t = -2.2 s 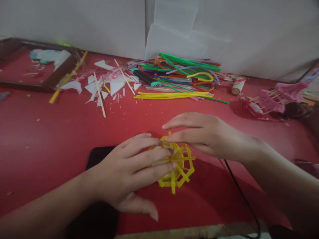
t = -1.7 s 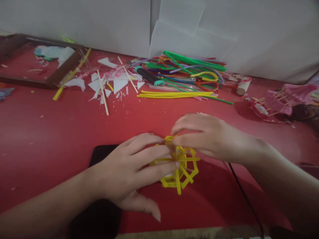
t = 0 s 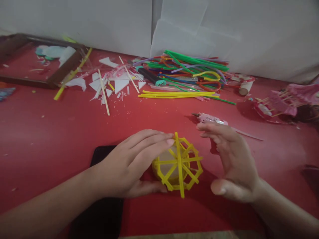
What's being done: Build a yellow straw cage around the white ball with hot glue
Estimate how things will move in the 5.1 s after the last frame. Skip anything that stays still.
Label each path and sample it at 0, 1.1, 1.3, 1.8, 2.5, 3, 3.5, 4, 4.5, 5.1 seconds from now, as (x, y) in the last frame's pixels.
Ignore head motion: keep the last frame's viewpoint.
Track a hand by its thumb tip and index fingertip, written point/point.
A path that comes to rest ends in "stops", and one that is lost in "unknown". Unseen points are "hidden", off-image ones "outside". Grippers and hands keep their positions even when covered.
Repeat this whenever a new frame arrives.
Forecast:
yellow straw cage with white ball: (178, 165) (170, 153) (171, 149) (171, 152) (170, 153) (171, 153) (171, 153) (172, 155) stops
left hand: (168, 187)/(175, 143) (160, 183)/(151, 119) (146, 143)/(151, 127) (145, 147)/(155, 135) (145, 146)/(156, 140) (146, 147)/(156, 139) (146, 146)/(155, 136) (148, 148)/(156, 139) (148, 149)/(157, 138) (147, 149)/(155, 142)
right hand: (202, 191)/(207, 128) (190, 166)/(189, 162) (194, 153)/(192, 154) (194, 157)/(193, 157) (191, 153)/(190, 160) (189, 149)/(190, 155) (189, 150)/(192, 159) (190, 151)/(196, 163) (189, 151)/(195, 162) (192, 148)/(195, 161)

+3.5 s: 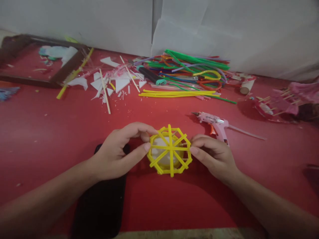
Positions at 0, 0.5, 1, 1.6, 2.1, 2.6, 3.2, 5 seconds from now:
yellow straw cage with white ball: (170, 151) (172, 153) (172, 153) (172, 152) (171, 151) (164, 146) (170, 145) (174, 147)
pink hot glue gun: (215, 123) (215, 123) (215, 123) (215, 123) (215, 123) (215, 123) (227, 122) (233, 168)
left hand: (146, 144)/(155, 134) (148, 146)/(156, 137) (148, 147)/(156, 136) (147, 146)/(154, 140) (146, 144)/(153, 137) (138, 129)/(143, 123) (172, 144)/(172, 146) (177, 142)/(174, 147)
right hand: (189, 148)/(191, 157) (189, 148)/(196, 161) (189, 149)/(194, 160) (192, 146)/(194, 159) (190, 147)/(195, 161) (232, 130)/(236, 143) (227, 138)/(229, 136) (223, 169)/(214, 161)

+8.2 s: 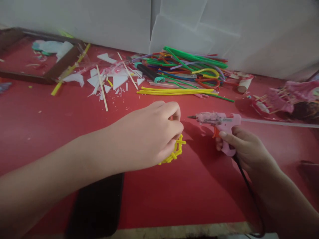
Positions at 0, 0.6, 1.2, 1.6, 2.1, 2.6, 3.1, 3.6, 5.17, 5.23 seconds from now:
yellow straw cage with white ball: (171, 149) (168, 146) (163, 141) (162, 142) (162, 143) (163, 142) (162, 143) (162, 143) (158, 138) (158, 133)
pink hot glue gun: (222, 125) (213, 122) (209, 119) stops
left hand: (173, 138)/(170, 143) (172, 132)/(172, 136) (164, 129)/(173, 121) (162, 131)/(169, 122) (163, 132)/(170, 124) (166, 135)/(173, 124) (164, 135)/(173, 125) (165, 135)/(173, 126) (163, 117)/(161, 115) (159, 113)/(156, 112)
right hand: (215, 130)/(220, 137) (214, 131)/(219, 141) (190, 149)/(185, 146) (193, 144)/(183, 145) (195, 146)/(185, 146) (196, 146)/(185, 148) (195, 149)/(184, 148) (194, 150)/(186, 151) (233, 116)/(236, 121) (230, 121)/(235, 128)

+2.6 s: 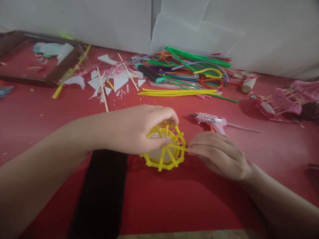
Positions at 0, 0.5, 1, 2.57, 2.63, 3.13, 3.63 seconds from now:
yellow straw cage with white ball: (164, 147) (164, 147) (164, 147) (160, 142) (160, 137) (161, 136) (165, 138)
pink hot glue gun: (213, 122) (213, 122) (213, 122) (213, 122) (213, 122) (215, 124) (282, 120)
left hand: (168, 139)/(175, 128) (166, 139)/(175, 128) (167, 139)/(175, 129) (165, 120)/(163, 118) (161, 116)/(157, 115) (143, 125)/(139, 123) (168, 143)/(175, 142)
right hand: (199, 151)/(188, 153) (198, 154)/(186, 153) (197, 155)/(189, 156) (238, 118)/(240, 123) (234, 123)/(239, 130) (212, 138)/(227, 144) (233, 127)/(239, 131)

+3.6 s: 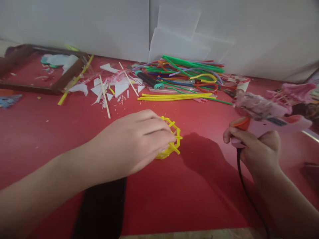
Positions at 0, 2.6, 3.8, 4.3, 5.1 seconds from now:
pink hot glue gun: (264, 119) (219, 151) (227, 122) (216, 123) (213, 121)
left hand: (166, 144)/(173, 143) (167, 131)/(168, 136) (169, 129)/(168, 136) (173, 134)/(172, 140) (152, 135)/(156, 111)
right hand: (227, 128)/(233, 131) (214, 156)/(223, 164) (215, 135)/(219, 139) (212, 127)/(227, 138) (192, 147)/(190, 142)

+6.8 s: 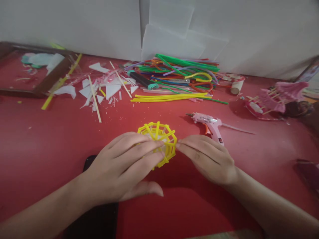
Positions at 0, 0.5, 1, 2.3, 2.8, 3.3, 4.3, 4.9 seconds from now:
yellow straw cage with white ball: (158, 144) (157, 144) (155, 145) (161, 150) (161, 152) (161, 151) (158, 151) (156, 150)
left hand: (164, 194)/(165, 158) (162, 191)/(164, 157) (160, 167)/(145, 127) (153, 210)/(165, 181) (154, 206)/(162, 158) (155, 198)/(162, 152) (154, 177)/(150, 125) (154, 180)/(146, 114)
right hand: (187, 152)/(174, 149) (188, 152)/(174, 149) (188, 152)/(174, 148) (186, 162)/(178, 152) (189, 156)/(180, 150) (190, 156)/(177, 150) (223, 143)/(222, 137) (220, 138)/(217, 133)

